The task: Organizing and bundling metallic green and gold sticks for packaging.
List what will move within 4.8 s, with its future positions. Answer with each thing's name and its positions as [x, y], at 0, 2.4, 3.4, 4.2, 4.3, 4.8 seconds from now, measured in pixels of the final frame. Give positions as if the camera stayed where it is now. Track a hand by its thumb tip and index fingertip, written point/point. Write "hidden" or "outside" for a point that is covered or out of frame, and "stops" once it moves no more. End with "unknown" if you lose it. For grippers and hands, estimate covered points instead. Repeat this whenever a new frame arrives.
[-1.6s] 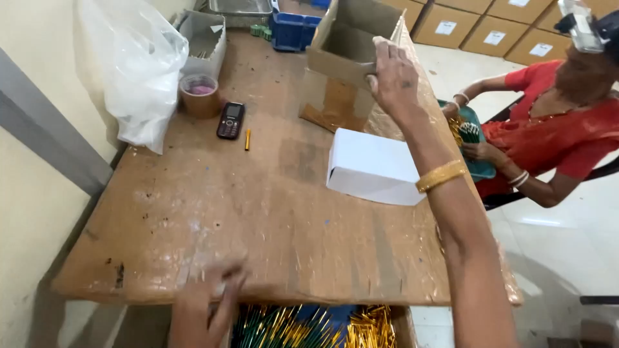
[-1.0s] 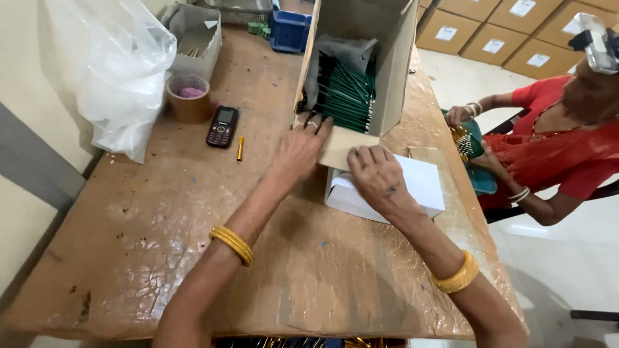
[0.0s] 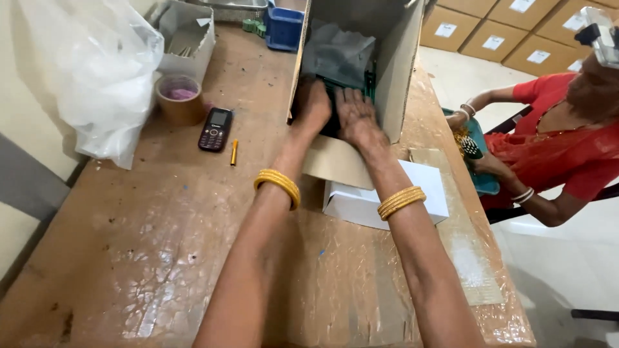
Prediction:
open brown cardboard box: [353, 79] [371, 91] [361, 89] [360, 98] [358, 97] [364, 114]
bundle of green pencils: hidden [346, 104] [348, 100] [360, 60] [372, 63] [415, 102]
small clear plastic wrapper: [339, 56] [134, 23] [140, 64] hidden hidden hidden
left hand: [326, 89]/[325, 75] [99, 27]/[104, 26] [128, 77]/[127, 63] [226, 105]/[228, 89] [227, 113]/[230, 96] [317, 218]/[303, 158]
right hand: [342, 124]/[336, 86] [339, 147]/[334, 118] [344, 120]/[338, 88] [352, 84]/[359, 46] [357, 71]/[375, 36] [409, 84]/[414, 82]

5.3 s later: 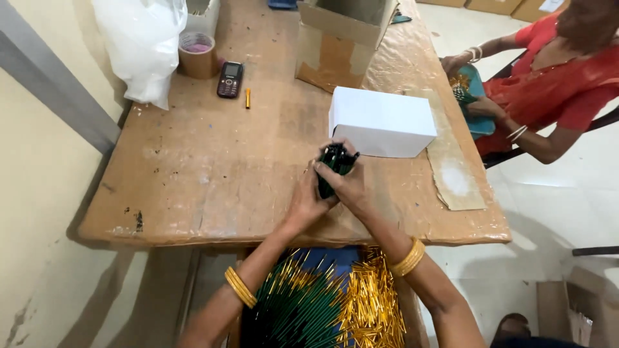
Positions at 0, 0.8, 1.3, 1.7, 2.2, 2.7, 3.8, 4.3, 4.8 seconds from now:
bundle of green pencils: [333, 169] [334, 188] [330, 190] [316, 278] [310, 332] outside [329, 345] [317, 331] [316, 337]
left hand: [342, 198]/[324, 158] [348, 210]/[338, 181] [326, 216]/[310, 176] [296, 285]/[322, 280] [323, 338]/[323, 324] outside/[331, 343] outside/[338, 336] [332, 338]/[327, 329] [334, 346]/[328, 335]
right hand: [316, 166]/[325, 150] [316, 198]/[322, 169] [311, 190]/[319, 180] [294, 326]/[308, 318] outside/[336, 330] outside [343, 340]/[330, 344] outside/[335, 338] outside

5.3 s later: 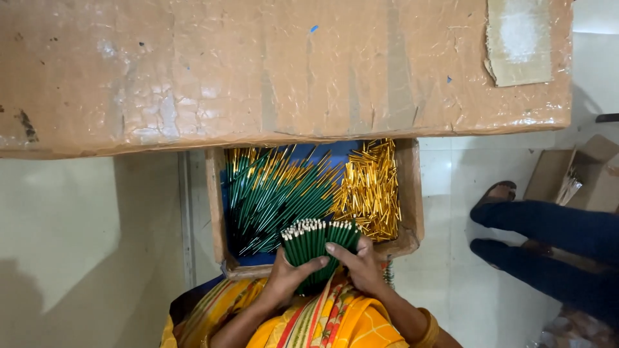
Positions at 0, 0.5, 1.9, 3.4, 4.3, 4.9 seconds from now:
bundle of green pencils: [315, 249] [303, 244] [321, 252] [321, 250] [305, 261] [330, 240]
left hand: [325, 262]/[324, 251] [317, 248]/[315, 239] [315, 257]/[318, 248] [318, 252]/[313, 242] [310, 235]/[322, 226] [314, 243]/[322, 229]
right hand: [330, 248]/[329, 248] [337, 245]/[335, 248] [328, 262]/[327, 250] [322, 262]/[323, 252] [326, 267]/[314, 253] [334, 250]/[333, 236]

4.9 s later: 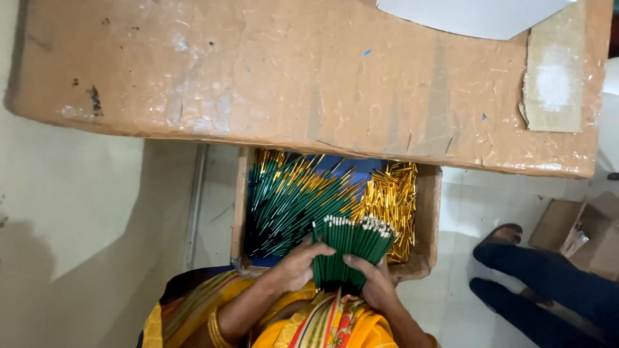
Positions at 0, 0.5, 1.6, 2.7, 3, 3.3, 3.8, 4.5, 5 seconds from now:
bundle of green pencils: [346, 249] [343, 250] [444, 165] [459, 123] [461, 126] [462, 129] [456, 130] [464, 128] [432, 128]
left hand: [331, 250]/[339, 238] [337, 248]/[345, 243] [411, 232]/[421, 196] outside outside outside outside [605, 166]/outside [493, 196]/[509, 128]
right hand: [350, 260]/[349, 247] [328, 265]/[334, 249] [406, 167]/[412, 152] [453, 143]/[466, 119] [459, 149]/[469, 119] [460, 150]/[472, 118] [456, 153]/[468, 119] [425, 156]/[434, 127] [413, 168]/[402, 156]

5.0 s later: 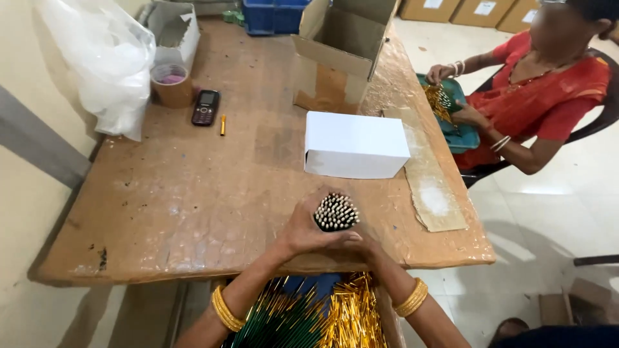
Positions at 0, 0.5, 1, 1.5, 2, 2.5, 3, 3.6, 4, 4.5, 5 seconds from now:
bundle of green pencils: [336, 215] [331, 219] [290, 216] [353, 235] [349, 216] [353, 219] [376, 208] [382, 180] [382, 110] [374, 120] [371, 123]
white cardboard box: [355, 145] [355, 145] [355, 145] [355, 145] [355, 145] [355, 145] [352, 139] [341, 101] [223, 63] [226, 65] [233, 66]
left hand: [355, 236]/[345, 198] [348, 236]/[333, 181] [302, 204]/[294, 173] [324, 227]/[324, 199] [354, 241]/[350, 219] [354, 239]/[347, 201] [319, 154]/[306, 97] [294, 123]/[280, 99] [220, 102]/[232, 101] [226, 97]/[235, 100] [235, 96]/[239, 99]
right hand: [352, 251]/[341, 244] [328, 239]/[322, 226] [295, 252]/[302, 210] [327, 226]/[338, 220] [327, 223]/[337, 218] [334, 213]/[343, 210] [359, 199]/[369, 195] [372, 170]/[380, 167] [377, 101]/[387, 98] [362, 111]/[371, 110] [358, 116]/[367, 111]

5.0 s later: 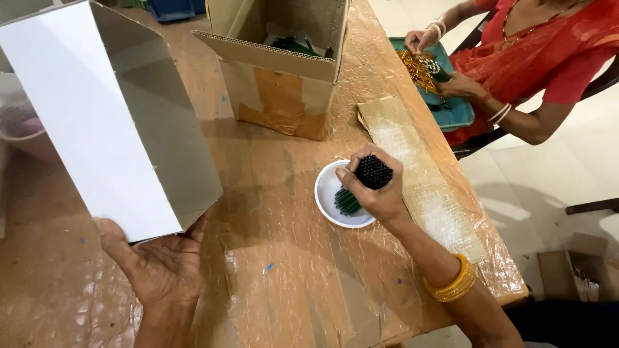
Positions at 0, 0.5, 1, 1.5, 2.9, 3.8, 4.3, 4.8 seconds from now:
bundle of green pencils: [364, 184] [367, 181] [367, 181] [479, 173] [488, 219] outside outside outside
white cardboard box: [114, 121] [138, 121] [115, 116] [302, 178] [326, 190] stops
left hand: [99, 227]/[132, 189] [120, 227]/[149, 193] [114, 247]/[138, 207] [245, 269]/[211, 207] [460, 327]/[440, 268] outside outside outside
right hand: [341, 173]/[354, 164] [344, 169]/[357, 163] [343, 168]/[356, 165] [463, 150]/[481, 149] [477, 197]/[493, 202] outside outside/[335, 341] [348, 339]/[337, 324]

